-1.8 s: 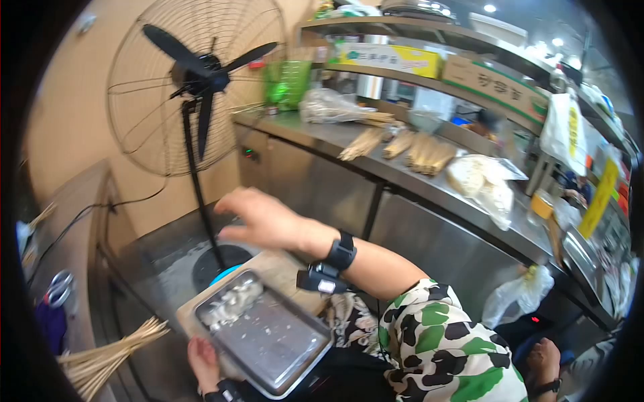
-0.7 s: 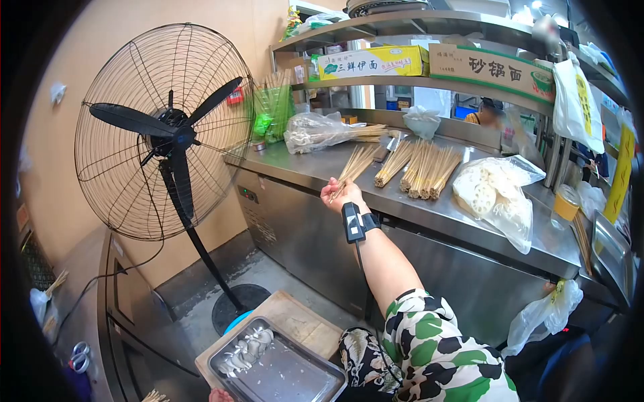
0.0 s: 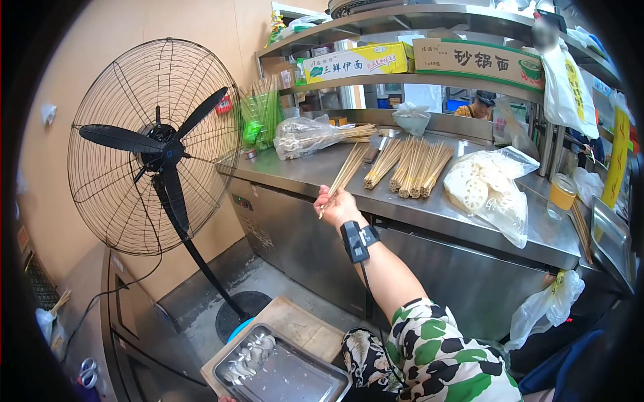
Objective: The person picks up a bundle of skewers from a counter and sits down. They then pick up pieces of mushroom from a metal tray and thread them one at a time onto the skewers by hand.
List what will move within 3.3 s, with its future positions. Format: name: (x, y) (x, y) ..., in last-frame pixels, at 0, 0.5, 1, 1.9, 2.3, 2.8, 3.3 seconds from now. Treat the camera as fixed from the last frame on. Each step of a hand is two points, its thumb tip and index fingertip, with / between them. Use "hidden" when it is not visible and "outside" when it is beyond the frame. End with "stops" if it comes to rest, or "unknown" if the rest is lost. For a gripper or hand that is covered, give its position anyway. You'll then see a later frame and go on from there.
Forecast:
thin bundle of bamboo skewers: (343, 178) (341, 183) (212, 327) (267, 400) (240, 369) (220, 385) hidden
left hand: (222, 399)/(228, 398) (223, 400)/(229, 397) (223, 397)/(221, 376) (298, 394)/(302, 399) (272, 383)/(277, 381) (241, 400)/outside unknown
right hand: (340, 185)/(324, 186) (329, 179)/(323, 185) (281, 374)/(278, 376) outside outside (322, 311)/(323, 305) unknown

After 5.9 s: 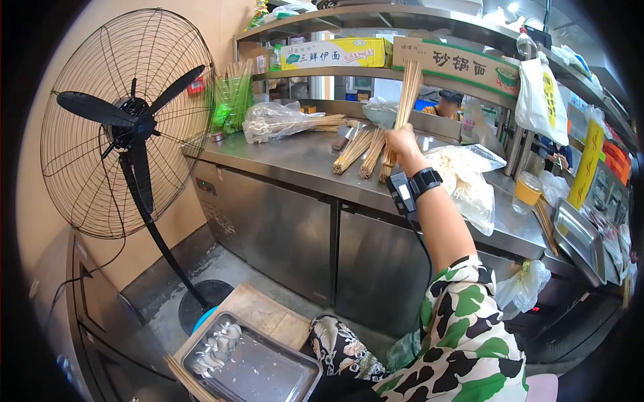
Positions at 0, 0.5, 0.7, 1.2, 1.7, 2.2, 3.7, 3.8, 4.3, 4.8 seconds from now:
thin bundle of bamboo skewers: (191, 382) (191, 384) (191, 385) (190, 387) outside (197, 393) hidden (190, 378) (181, 385) (190, 390)
bundle of bamboo skewers: hidden hidden hidden (401, 144) (219, 265) outside hidden (167, 399) outside outside
bundle of bamboo skewers: (401, 116) (402, 152) (401, 182) (401, 182) (401, 182) (401, 182) hidden (383, 155) (389, 162) (389, 162)

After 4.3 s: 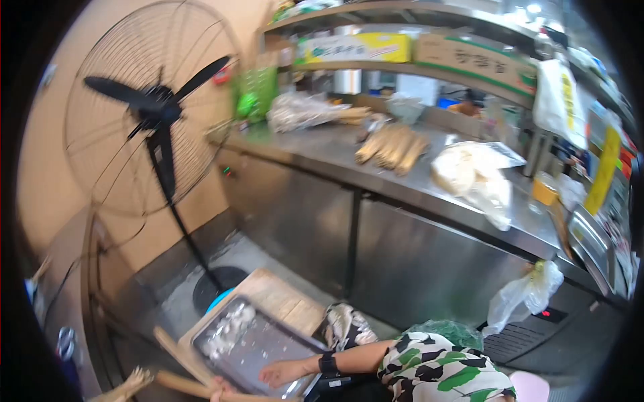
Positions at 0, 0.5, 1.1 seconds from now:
thin bundle of bamboo skewers: (189, 362) (197, 367) (324, 144)
bundle of bamboo skewers: (213, 392) (224, 386) (184, 368)
left hand: (218, 389)/(220, 380) (220, 384)/(219, 366) (221, 380)/(214, 364)
right hand: (272, 384)/(264, 380) (253, 401)/outside (314, 148)/(313, 156)

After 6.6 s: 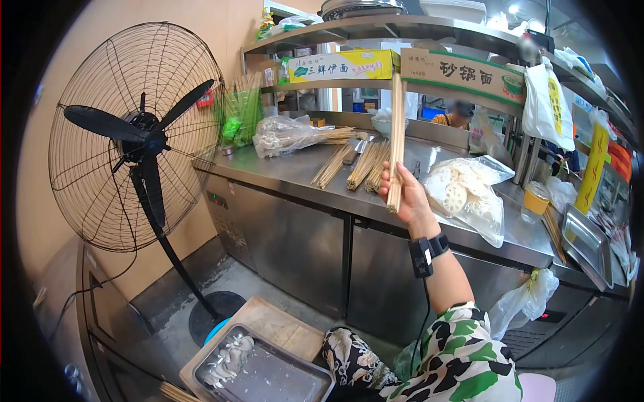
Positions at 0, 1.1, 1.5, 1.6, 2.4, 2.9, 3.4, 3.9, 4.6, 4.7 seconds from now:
bundle of bamboo skewers: (181, 394) outside outside outside outside outside outside outside outside outside
bundle of bamboo skewers: (396, 143) (242, 348) (230, 362) (230, 363) (238, 399) (246, 398) outside (223, 400) (372, 178) (395, 141)
left hand: outside/(229, 401) outside/(237, 401) outside outside outside outside outside outside/(224, 400) outside outside
right hand: (400, 162)/(389, 166) (234, 360)/(232, 353) (222, 379)/(219, 373) (222, 382)/(220, 376) outside outside outside outside (369, 177)/(364, 184) (389, 156)/(386, 163)

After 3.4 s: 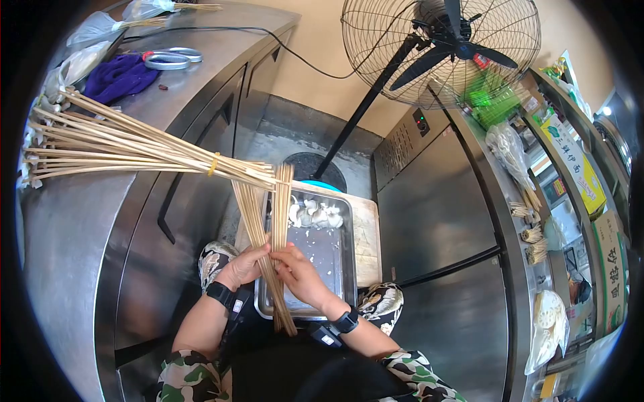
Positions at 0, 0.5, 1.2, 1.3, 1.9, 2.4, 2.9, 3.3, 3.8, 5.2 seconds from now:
bundle of bamboo skewers: (260, 251) (262, 257) (273, 247) (268, 247) (321, 253) (345, 252) (341, 255) (333, 250) (339, 250) (343, 258)
bundle of bamboo skewers: (281, 246) (279, 234) (552, 252) (567, 251) (533, 254) stops
left hand: (270, 245)/(285, 241) (273, 257)/(282, 236) (267, 237)/(281, 238) (266, 240)/(281, 241) (319, 265)/(325, 264) (339, 260)/(339, 260) (338, 266)/(336, 257) (331, 262)/(329, 254) (334, 263)/(333, 256) (345, 279)/(343, 268)
right hand: (279, 266)/(278, 252) (279, 279)/(272, 273) (555, 250)/(549, 250) (557, 253)/(551, 254) (349, 247)/(345, 233) (356, 240)/(350, 236) (357, 239)/(354, 236) (349, 236)/(347, 236) (355, 238)/(353, 240) (404, 218)/(404, 218)

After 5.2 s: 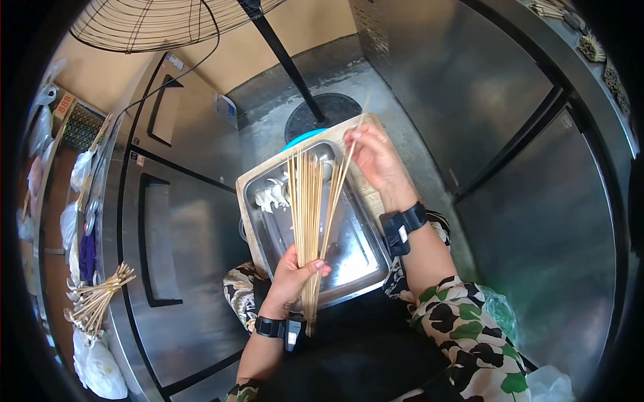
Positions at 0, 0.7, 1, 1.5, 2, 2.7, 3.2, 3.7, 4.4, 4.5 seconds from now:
bundle of bamboo skewers: (308, 236) (280, 241) (288, 237) (295, 234) (301, 234) (301, 235) (305, 233) stops
single bamboo skewer: (345, 166) (362, 160) (330, 169) (325, 174) (322, 176) (324, 175) (326, 174) stops
left hand: (321, 261)/(318, 247) (294, 256)/(288, 243) (303, 255)/(297, 244) (301, 248)/(304, 242) (301, 249)/(303, 241) (303, 250)/(302, 240) (303, 249)/(308, 243) stops
right hand: (357, 133)/(358, 134) (372, 124)/(355, 129) (312, 173)/(308, 180) (301, 187)/(305, 188) (300, 190)/(298, 188) (301, 191)/(306, 189) (301, 192)/(296, 185) stops

